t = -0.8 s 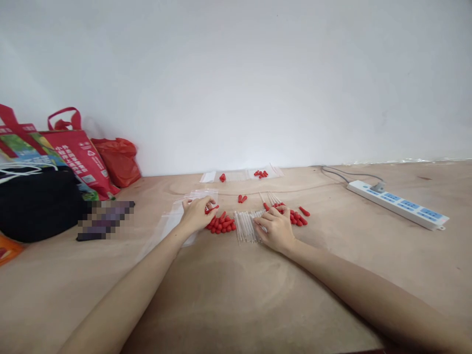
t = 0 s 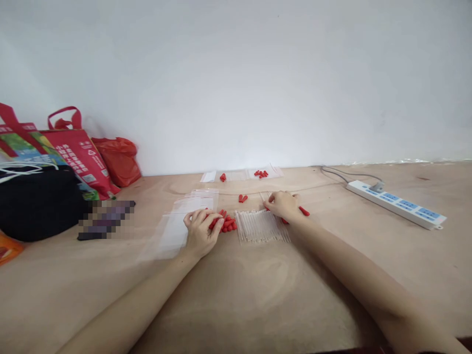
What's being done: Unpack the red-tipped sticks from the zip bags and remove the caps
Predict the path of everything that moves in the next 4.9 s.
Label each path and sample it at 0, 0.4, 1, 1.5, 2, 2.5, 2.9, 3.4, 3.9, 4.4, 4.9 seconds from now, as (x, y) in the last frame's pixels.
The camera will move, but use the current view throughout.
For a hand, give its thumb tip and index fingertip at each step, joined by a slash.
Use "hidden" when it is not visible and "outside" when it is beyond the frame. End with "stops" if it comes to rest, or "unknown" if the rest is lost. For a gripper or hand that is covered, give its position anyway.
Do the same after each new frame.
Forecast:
thin clear stick: (264, 201) (258, 192) (253, 220) (253, 221) (253, 229) (252, 229) (252, 228) (264, 208) (260, 223) hidden hidden
small red cap: hidden hidden (245, 219) (245, 221) (244, 229) (244, 229) (243, 228) (219, 201) (208, 207) hidden hidden
left hand: (221, 219)/(222, 219) (223, 222)/(224, 225) (247, 221)/(248, 216) (245, 222)/(246, 220) (241, 228)/(244, 231) (239, 228)/(243, 233) (235, 227)/(242, 232) (216, 204)/(221, 198) (216, 205)/(214, 209) (262, 241)/(259, 225) (269, 238)/(269, 224)
right hand: (266, 202)/(270, 205) (260, 196)/(262, 198) (256, 214)/(253, 216) (257, 221)/(253, 219) (260, 228)/(256, 229) (260, 227)/(256, 228) (260, 228)/(257, 228) (270, 212)/(264, 208) (255, 225)/(258, 222) (277, 202)/(276, 206) (275, 198)/(278, 199)

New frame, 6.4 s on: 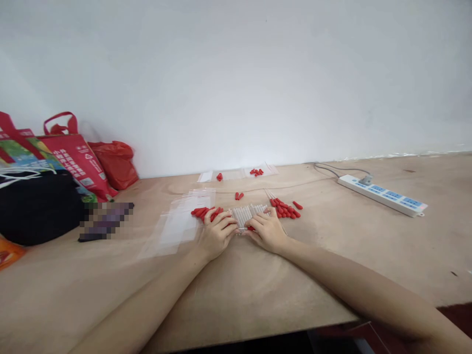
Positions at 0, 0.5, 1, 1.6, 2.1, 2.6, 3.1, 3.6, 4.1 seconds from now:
red-tipped clear stick: (246, 229) (244, 233) (247, 235) (280, 190) (288, 199) (290, 201) hidden hidden hidden
red-tipped clear stick: hidden hidden hidden hidden hidden hidden hidden (282, 195) (246, 222)
left hand: (238, 228)/(240, 230) (236, 229)/(237, 233) (237, 231)/(238, 234) (219, 215)/(227, 211) (234, 219)/(240, 216) (243, 233)/(244, 221) (241, 233)/(240, 223) (240, 232)/(240, 222) (237, 224)/(241, 215)
right hand: (244, 229)/(247, 228) (249, 233)/(255, 235) (251, 237)/(258, 240) (284, 194)/(279, 192) (290, 201)/(294, 202) (293, 201)/(296, 206) (277, 200)/(283, 204) (278, 195)/(284, 197) (255, 223)/(252, 220)

